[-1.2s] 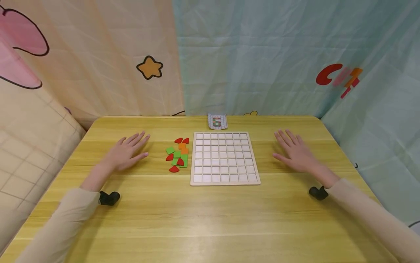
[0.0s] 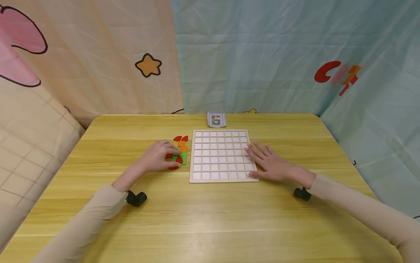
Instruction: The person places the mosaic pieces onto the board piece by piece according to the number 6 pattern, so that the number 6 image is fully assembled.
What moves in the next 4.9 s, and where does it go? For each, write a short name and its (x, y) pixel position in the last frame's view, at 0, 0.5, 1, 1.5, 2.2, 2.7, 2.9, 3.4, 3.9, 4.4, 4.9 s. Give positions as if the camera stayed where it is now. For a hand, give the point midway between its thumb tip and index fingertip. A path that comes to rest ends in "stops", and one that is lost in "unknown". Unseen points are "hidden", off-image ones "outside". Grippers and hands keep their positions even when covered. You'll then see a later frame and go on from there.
red quarter-circle mosaic piece: (179, 160) (179, 160) (179, 160) (183, 159) (197, 151) (209, 148) (213, 147) (220, 143) (227, 141) stops
left hand: (179, 160) (178, 161) (178, 162) (181, 161) (196, 153) (207, 149) (211, 148) (219, 145) (226, 142) stops

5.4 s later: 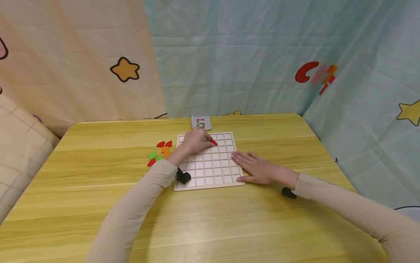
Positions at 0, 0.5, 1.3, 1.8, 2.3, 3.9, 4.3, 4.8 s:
orange square mosaic piece: (165, 150) (165, 150) (165, 150) (165, 150) (165, 150) (162, 150) (162, 149) (175, 146)
left hand: (212, 143) (211, 143) (187, 141) (166, 145) (160, 150) (160, 152) (160, 151) (174, 148)

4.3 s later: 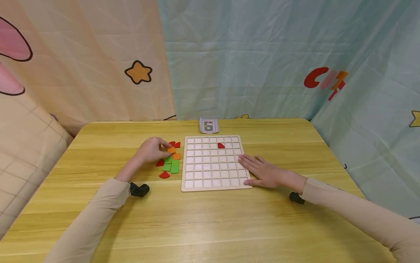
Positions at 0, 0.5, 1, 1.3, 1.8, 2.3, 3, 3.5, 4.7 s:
orange square mosaic piece: (171, 150) (184, 147) (199, 146) (204, 146) (212, 145) stops
left hand: (169, 152) (182, 149) (197, 147) (203, 146) (210, 145) (213, 146) (213, 146) (210, 144) (171, 142)

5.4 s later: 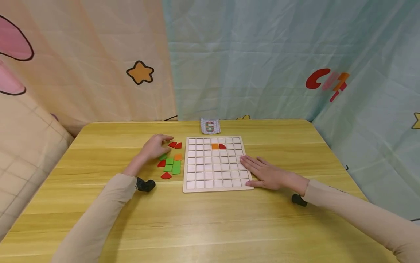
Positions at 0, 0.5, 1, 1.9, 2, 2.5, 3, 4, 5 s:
red quarter-circle mosaic piece: (173, 145) (173, 145) (173, 144) (176, 142) (178, 142) (188, 142) (200, 143) (208, 146) (206, 147)
left hand: (170, 143) (172, 144) (172, 145) (177, 143) (179, 143) (189, 144) (201, 144) (209, 146) (204, 146)

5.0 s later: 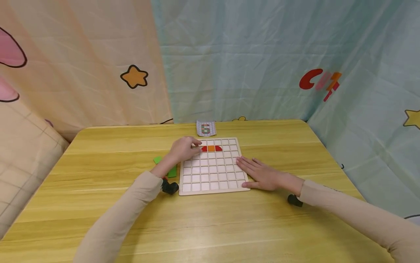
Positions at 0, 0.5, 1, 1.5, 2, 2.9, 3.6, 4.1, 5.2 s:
green square mosaic piece: (157, 160) (157, 160) (157, 160) (157, 160) (156, 159) (155, 159) (159, 156) (160, 156) (171, 153)
left hand: (200, 148) (181, 149) (166, 151) (157, 156) (154, 157) (153, 160) (157, 157) (159, 156) (170, 154)

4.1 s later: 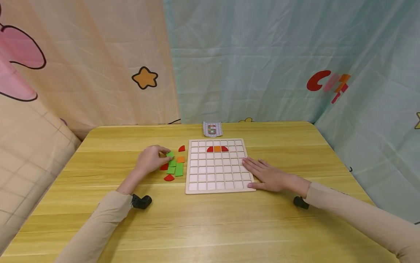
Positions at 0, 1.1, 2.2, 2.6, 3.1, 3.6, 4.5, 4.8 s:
green square mosaic piece: (170, 155) (180, 153) (206, 153) (210, 154) stops
left hand: (169, 156) (180, 153) (205, 154) (208, 154) (209, 155) (208, 155) (186, 154) (181, 156)

